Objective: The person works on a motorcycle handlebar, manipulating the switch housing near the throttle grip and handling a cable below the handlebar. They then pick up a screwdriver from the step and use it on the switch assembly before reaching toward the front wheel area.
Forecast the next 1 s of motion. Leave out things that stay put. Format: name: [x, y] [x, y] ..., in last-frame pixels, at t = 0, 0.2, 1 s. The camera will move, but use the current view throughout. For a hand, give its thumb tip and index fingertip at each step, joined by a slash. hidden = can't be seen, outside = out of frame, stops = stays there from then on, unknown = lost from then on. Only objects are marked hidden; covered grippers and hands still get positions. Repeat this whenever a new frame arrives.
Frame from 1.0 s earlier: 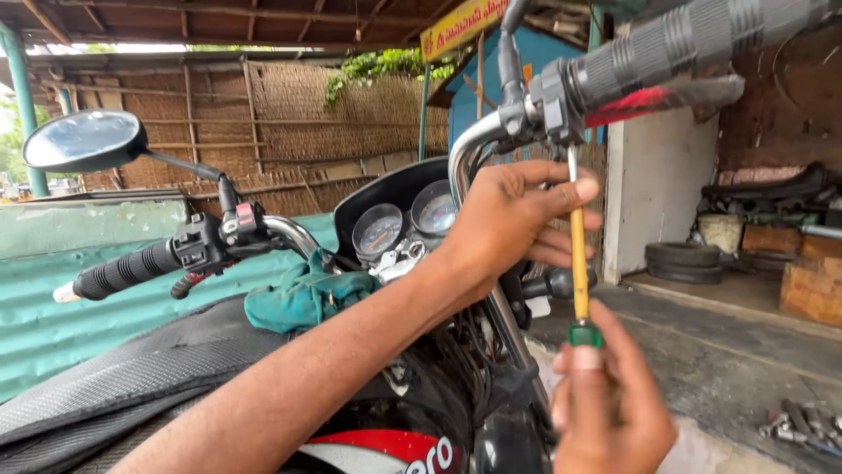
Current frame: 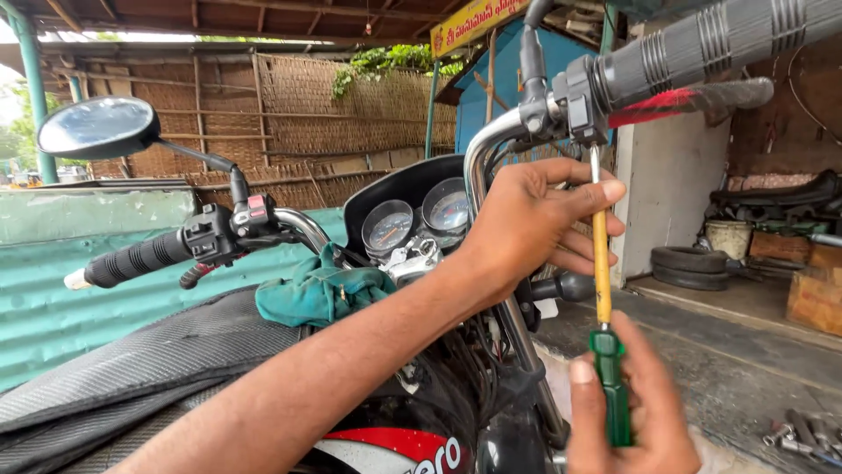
right hand: [586, 367]/[625, 316] [632, 372]/[623, 314] [598, 350]/[623, 302]

